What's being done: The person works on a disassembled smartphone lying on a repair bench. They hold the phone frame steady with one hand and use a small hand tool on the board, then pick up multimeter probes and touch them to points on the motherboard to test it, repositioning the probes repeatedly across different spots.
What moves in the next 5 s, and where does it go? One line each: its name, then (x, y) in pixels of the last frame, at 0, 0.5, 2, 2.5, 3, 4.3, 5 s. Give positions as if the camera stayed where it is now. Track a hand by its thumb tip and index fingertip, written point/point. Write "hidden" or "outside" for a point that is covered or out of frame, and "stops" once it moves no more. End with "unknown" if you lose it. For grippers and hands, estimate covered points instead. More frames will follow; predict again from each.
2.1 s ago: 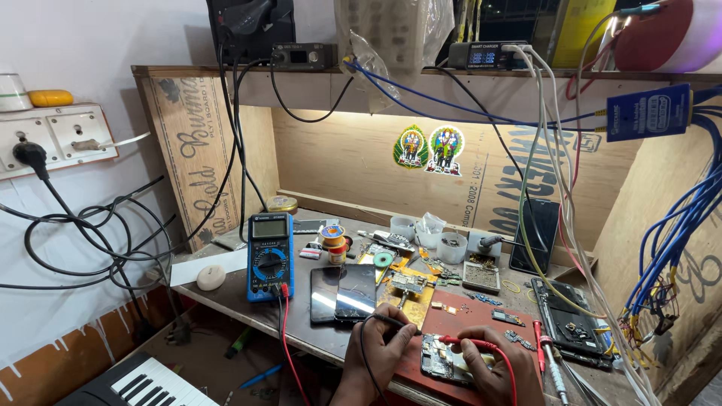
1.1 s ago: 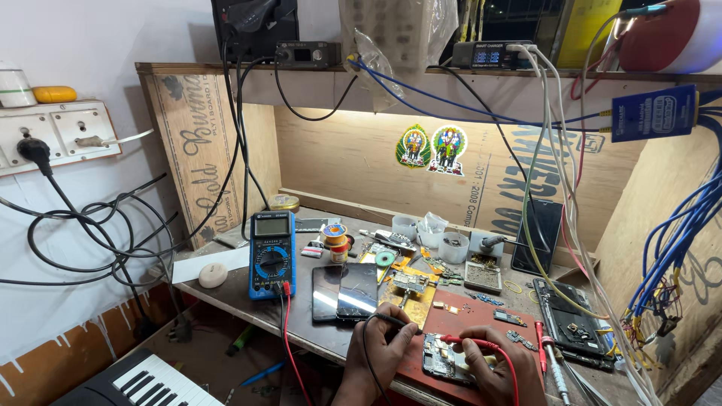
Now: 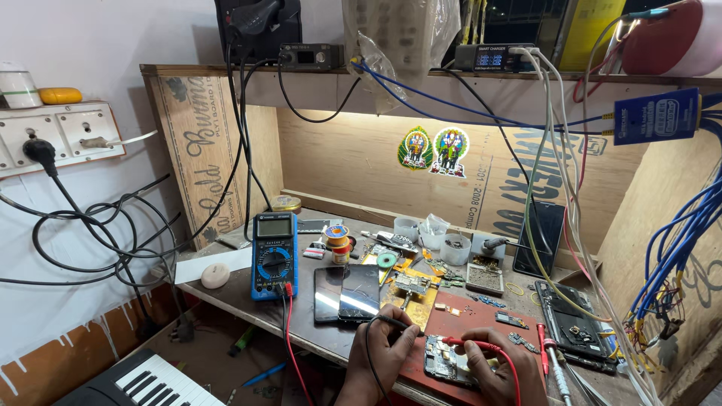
red multimeter probe: (464, 342) (465, 342) (464, 342) (462, 335) (474, 328) (497, 327) (482, 340)
left hand: (416, 326)/(407, 331) (417, 327)/(408, 331) (413, 327)/(404, 330) (412, 324)/(403, 328) (413, 324)/(403, 325) (421, 311)/(417, 314) (427, 324)/(418, 325)
right hand: (469, 344)/(467, 341) (469, 343)/(468, 341) (466, 342)/(465, 343) (459, 339)/(463, 335) (470, 327)/(474, 325) (491, 324)/(480, 330) (484, 339)/(481, 340)

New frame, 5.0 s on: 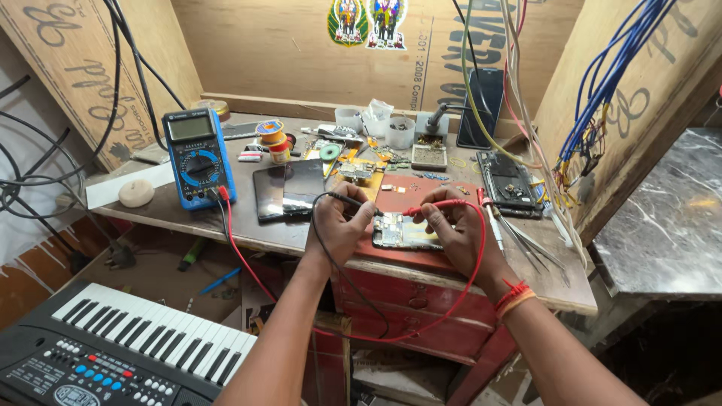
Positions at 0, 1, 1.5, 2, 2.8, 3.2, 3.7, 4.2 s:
red multimeter probe: (425, 209) (432, 217) (426, 220) stops
left hand: (373, 203)/(365, 206) (385, 220)/(374, 224) (380, 217)/(370, 221) (380, 219)/(371, 222) stops
right hand: (426, 207)/(424, 209) (433, 213)/(431, 220) (426, 218)/(423, 223) stops

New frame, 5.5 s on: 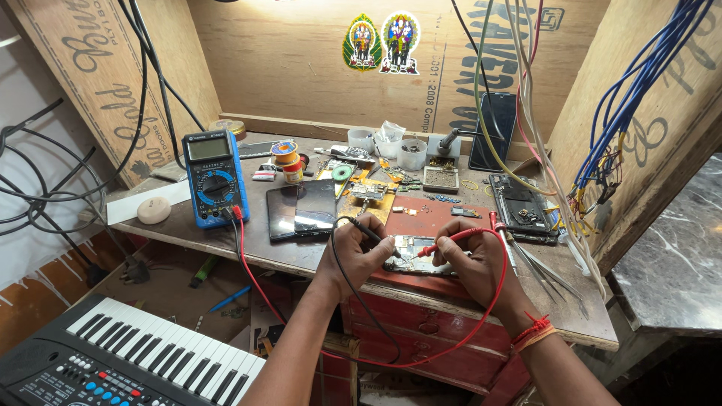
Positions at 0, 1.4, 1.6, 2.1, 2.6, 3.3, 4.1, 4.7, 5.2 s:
black multimeter probe: (369, 232) (363, 226) (361, 224) (368, 225) (374, 229) (375, 229) (380, 229) (382, 226) (381, 221)
red multimeter probe: (440, 244) (449, 231) (447, 232) (441, 230) (440, 235) (441, 235) (451, 228) stops
left hand: (393, 241)/(382, 246) (389, 226)/(384, 235) (388, 224)/(382, 231) (392, 228)/(386, 228) (395, 233)/(387, 234) (397, 236)/(388, 237) (399, 235)/(391, 234) (402, 233)/(391, 232) (402, 228)/(393, 228)
right hand: (441, 241)/(438, 247) (446, 231)/(443, 234) (445, 231)/(442, 232) (444, 232)/(438, 228) (443, 233)/(439, 235) (445, 233)/(443, 236) (448, 227)/(438, 223) stops

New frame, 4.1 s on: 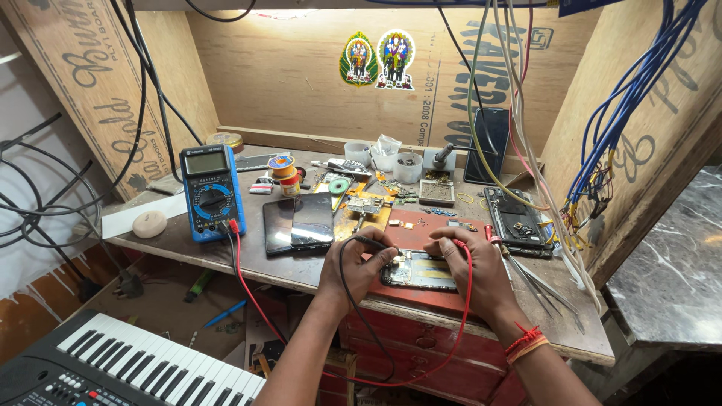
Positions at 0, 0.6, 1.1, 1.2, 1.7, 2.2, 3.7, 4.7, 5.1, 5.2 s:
red multimeter probe: (447, 242) (447, 243) (448, 245) (448, 245) (431, 244) (408, 241) (391, 242) stops
right hand: (444, 241)/(434, 237) (443, 241)/(434, 239) (443, 242)/(434, 240) (442, 242)/(433, 240) (418, 256)/(424, 245) (412, 249)/(416, 237) (397, 246)/(403, 223) (398, 248)/(402, 223) (395, 246)/(405, 224) (401, 247)/(415, 230)

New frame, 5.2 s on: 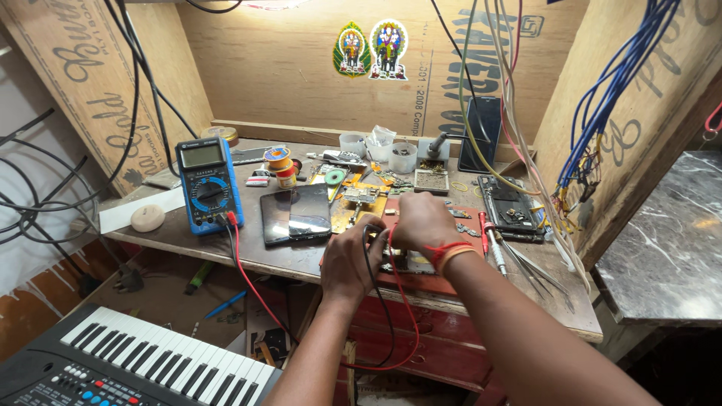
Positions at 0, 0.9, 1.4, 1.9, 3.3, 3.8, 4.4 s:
red multimeter probe: (391, 233) (432, 230) (431, 230) (430, 228) (429, 226) (430, 226) (424, 221)
right hand: (397, 237)/(410, 219) (411, 240)/(423, 228) (412, 240)/(422, 228) (412, 237)/(420, 227) (431, 209)/(430, 226) (435, 207)/(431, 227) (424, 215)/(421, 219)

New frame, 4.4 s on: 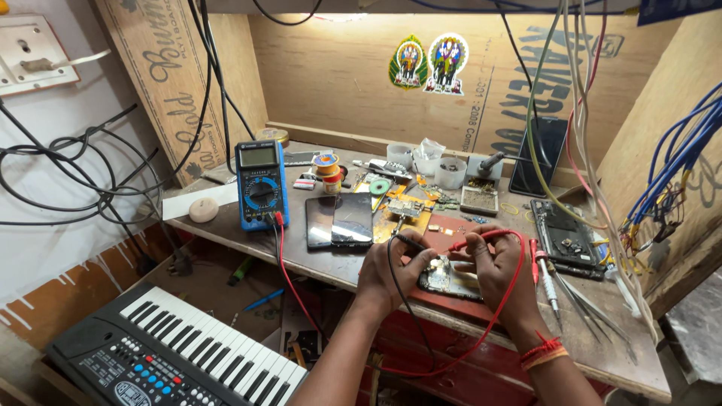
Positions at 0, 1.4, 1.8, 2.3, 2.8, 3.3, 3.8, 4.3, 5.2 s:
red multimeter probe: (470, 241) (479, 256) stops
right hand: (472, 235)/(467, 238) (485, 242)/(484, 253) (484, 240)/(483, 252) (481, 241)/(481, 253) stops

